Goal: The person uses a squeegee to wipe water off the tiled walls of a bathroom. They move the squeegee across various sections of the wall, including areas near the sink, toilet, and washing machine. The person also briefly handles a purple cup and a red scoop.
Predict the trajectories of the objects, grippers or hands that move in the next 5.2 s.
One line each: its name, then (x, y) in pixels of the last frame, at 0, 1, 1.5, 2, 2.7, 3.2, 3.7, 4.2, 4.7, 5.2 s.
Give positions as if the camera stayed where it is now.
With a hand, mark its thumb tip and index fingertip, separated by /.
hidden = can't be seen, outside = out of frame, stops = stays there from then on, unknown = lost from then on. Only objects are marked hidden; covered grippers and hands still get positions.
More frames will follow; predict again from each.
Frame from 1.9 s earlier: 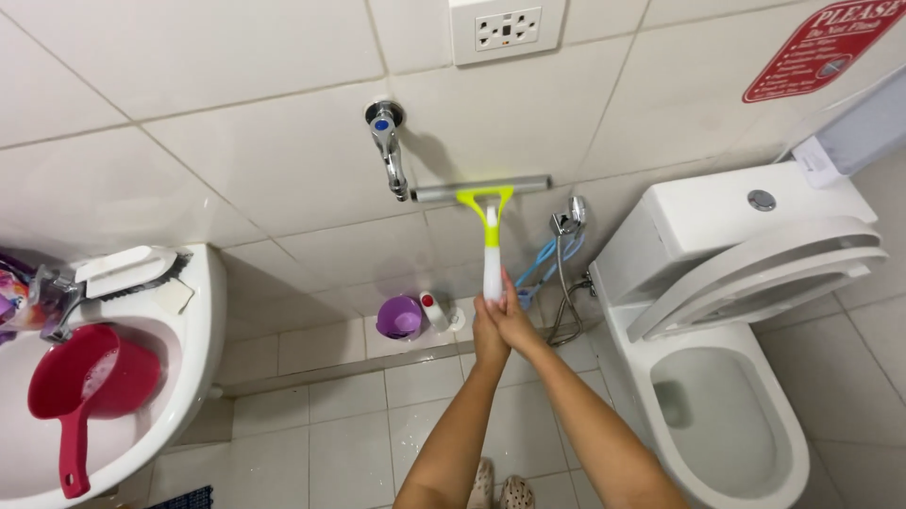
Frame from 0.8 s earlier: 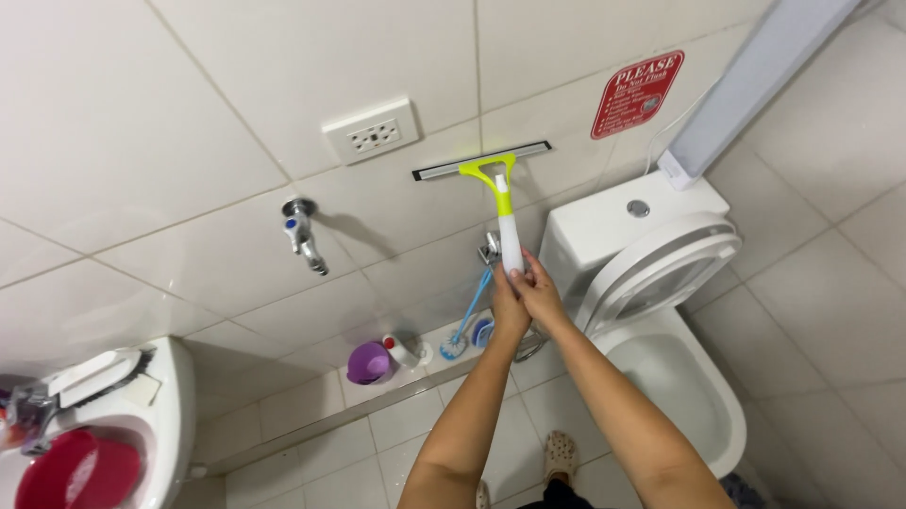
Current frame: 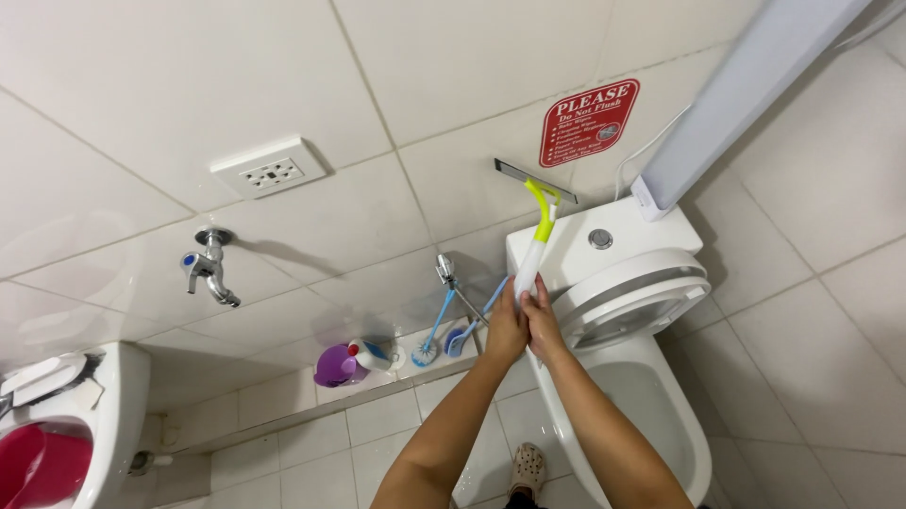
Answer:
lime green and white squeegee: (544, 226) (502, 239) (484, 182) (584, 84) (668, 74) (484, 138) (430, 263) (475, 255) (423, 297) (373, 298)
left hand: (525, 299)/(511, 275) (459, 311)/(457, 274) (440, 287)/(430, 250) (489, 181)/(496, 133) (560, 152)/(584, 100) (399, 224)/(404, 185) (377, 338)/(377, 307) (432, 326)/(428, 291) (394, 374)/(388, 346) (385, 380)/(367, 359)
right hand: (524, 292)/(533, 274) (470, 279)/(466, 276) (451, 255)/(466, 230) (508, 147)/(507, 127) (591, 116)/(578, 105) (423, 191)/(422, 172) (413, 310)/(414, 294) (448, 302)/(457, 288) (404, 345)/(402, 343) (377, 356)/(389, 329)

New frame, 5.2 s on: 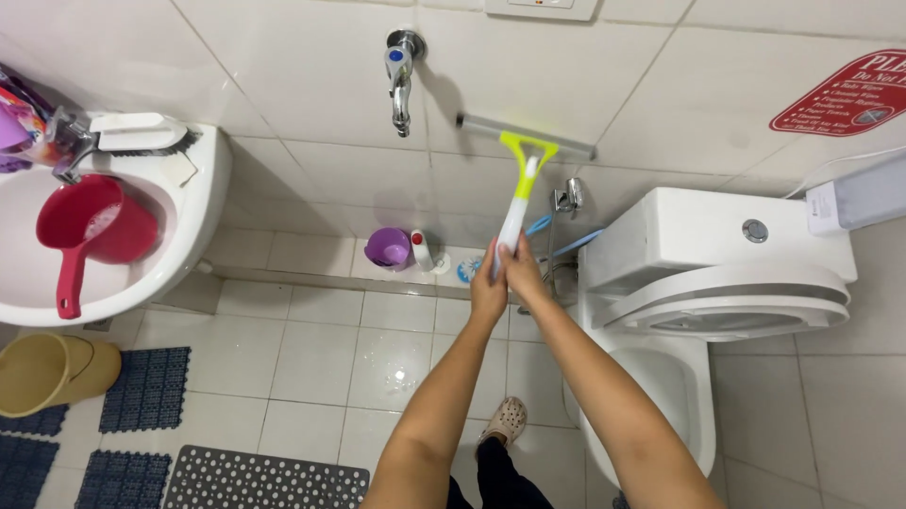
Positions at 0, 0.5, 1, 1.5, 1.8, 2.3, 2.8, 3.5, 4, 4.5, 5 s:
lime green and white squeegee: (525, 181) (531, 146) (516, 215) (485, 152) (472, 206) (477, 244) (385, 235) (337, 214) (355, 242) (377, 236) (369, 256)
purple plastic cup: (389, 249) (389, 249) (389, 249) (389, 249) (389, 249) (389, 249) (389, 249) (389, 249) (399, 255) (396, 296) (404, 294)
left hand: (506, 267)/(495, 240) (515, 237)/(499, 209) (523, 281)/(503, 259) (482, 244)/(463, 219) (480, 272)/(467, 256) (466, 292)/(461, 282) (379, 279)/(372, 270) (339, 261)/(332, 252) (360, 284)/(355, 281) (374, 277)/(366, 265) (368, 294)/(362, 287)
right hand: (503, 241)/(519, 221) (525, 218)/(520, 208) (507, 261)/(506, 256) (472, 230)/(476, 205) (468, 261)/(477, 240) (465, 282)/(469, 270) (381, 273)/(385, 261) (336, 254)/(341, 241) (398, 273)/(402, 262) (416, 308)/(420, 305) (426, 309)/(430, 307)

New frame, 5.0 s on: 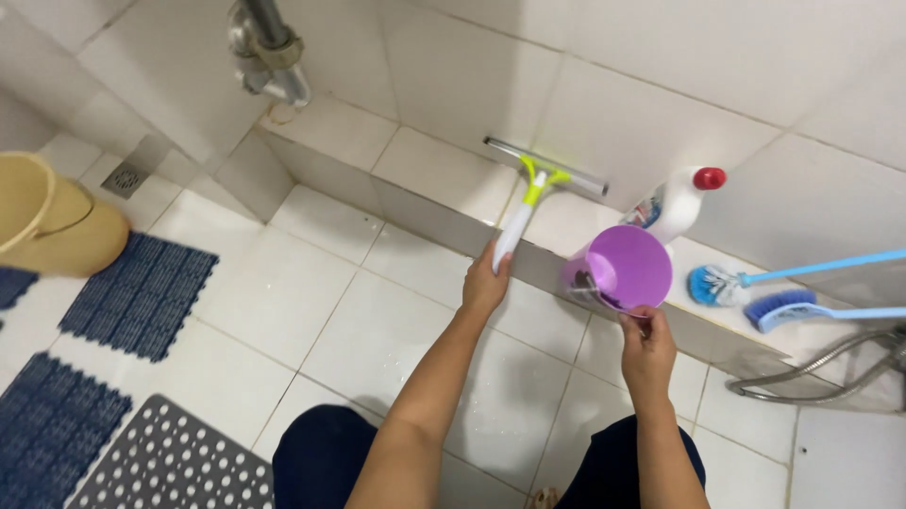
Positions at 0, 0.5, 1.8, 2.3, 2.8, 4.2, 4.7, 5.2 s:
lime green and white squeegee: (534, 192) (394, 156) (380, 234) hidden hidden outside outside outside
purple plastic cup: (621, 269) (600, 214) (543, 179) (558, 144) stops
left hand: (508, 256)/(496, 243) (392, 212)/(378, 203) (348, 336)/(330, 302) unknown
right hand: (623, 316)/(632, 314) (604, 246)/(612, 243) (546, 231)/(569, 189) (578, 134)/(601, 113) outside outside outside outside

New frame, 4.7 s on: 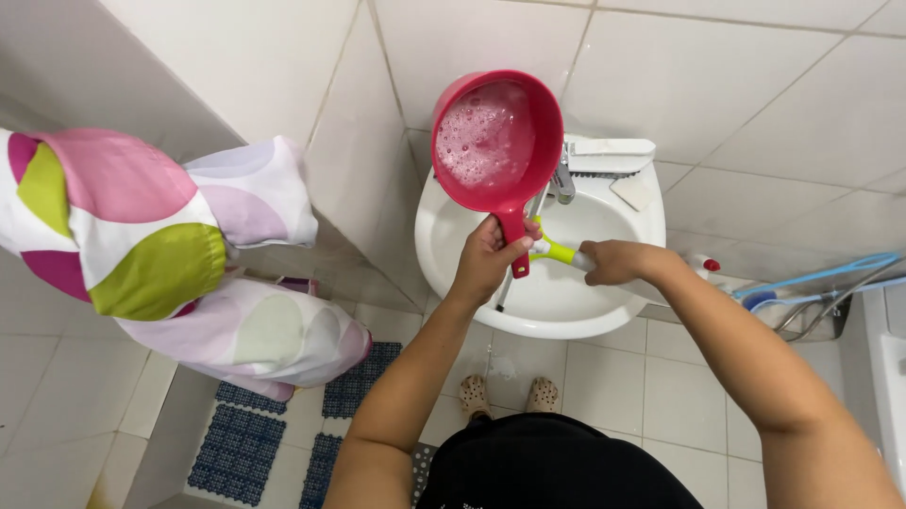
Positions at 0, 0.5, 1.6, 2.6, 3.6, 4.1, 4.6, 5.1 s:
lime green and white squeegee: (559, 253) (555, 255) (569, 254) (577, 247) (629, 255) (683, 230) (902, 388) outside
red plastic scoop with handle: (497, 141) (502, 138) (534, 136) (493, 248) (548, 247) (545, 239) stops
left hand: (529, 239)/(528, 217) (567, 194)/(568, 188) (522, 222)/(515, 214) (468, 260)/(453, 270) (506, 248)/(509, 239) (573, 289)/(582, 283) (751, 408)/(778, 371) outside
right hand: (591, 283)/(583, 255) (566, 274)/(573, 275) (573, 264)/(583, 252) (622, 261)/(620, 239) (674, 301)/(667, 282) (669, 294)/(677, 269) (797, 361)/(814, 371) outside

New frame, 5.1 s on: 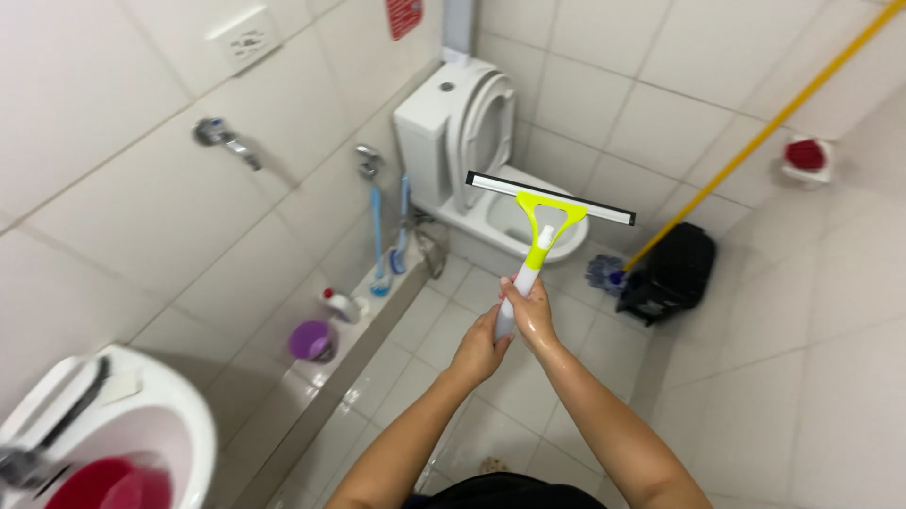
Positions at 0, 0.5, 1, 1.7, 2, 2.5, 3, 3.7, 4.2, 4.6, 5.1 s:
lime green and white squeegee: (538, 252) (673, 181) (653, 57) outside outside (642, 6) (598, 26) outside outside outside outside
left hand: (510, 336)/(499, 302) (634, 259)/(627, 235) (612, 121)/(605, 108) outside outside (620, 44)/(615, 53) (581, 79)/(574, 73) (576, 40)/(569, 35) outside outside (541, 26)/(535, 36)
right hand: (504, 279)/(510, 278) (633, 202)/(641, 206) (608, 88)/(620, 96) outside outside (610, 32)/(624, 39) (572, 54)/(582, 61) (560, 30)/(581, 35) outside outside (571, 44)/(560, 55)

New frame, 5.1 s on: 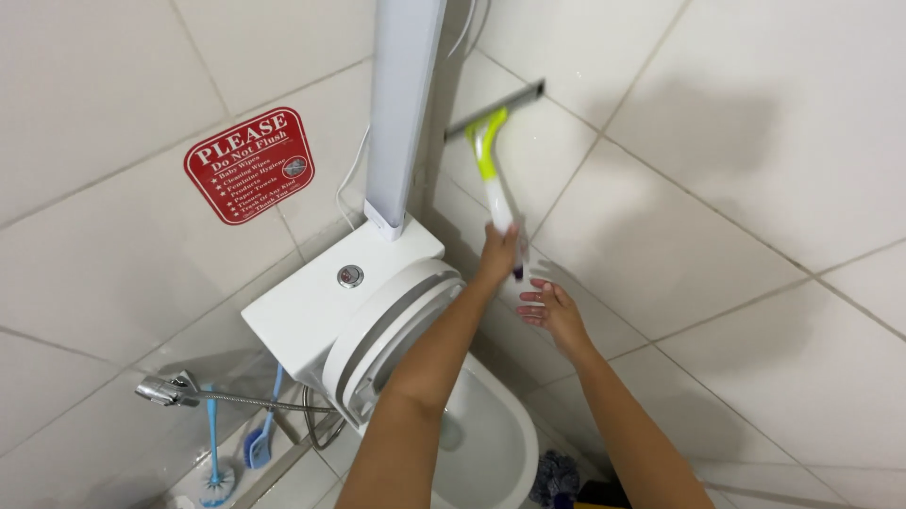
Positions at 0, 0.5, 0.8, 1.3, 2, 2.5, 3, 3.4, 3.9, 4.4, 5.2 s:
lime green and white squeegee: (487, 164) (464, 226) (560, 311) (562, 204) (712, 255) (640, 398) (858, 379) (652, 429) (663, 397) (693, 454) (718, 491)
mop with yellow handle and blue head: (561, 481) (561, 481) (561, 481) (561, 481) (561, 481) (561, 481) (561, 481) (561, 481) (561, 481) outside outside
left hand: (514, 223)/(506, 226) (501, 259)/(504, 266) (577, 366)/(575, 370) (589, 273)/(575, 273) (680, 340)/(661, 301) (606, 449)/(595, 429) (801, 448)/(782, 401) (613, 471)/(608, 451) (638, 442)/(632, 429) (647, 486)/(646, 459) (658, 495)/(665, 474)
right hand: (547, 282)/(530, 282) (599, 355)/(580, 353) (622, 361)/(609, 354) (643, 369)/(619, 356) (647, 418)/(625, 395) (668, 452)/(649, 438) outside/(795, 458) (635, 460)/(630, 444) (622, 444)/(642, 428) (676, 506)/(687, 502) (711, 506)/(716, 508)

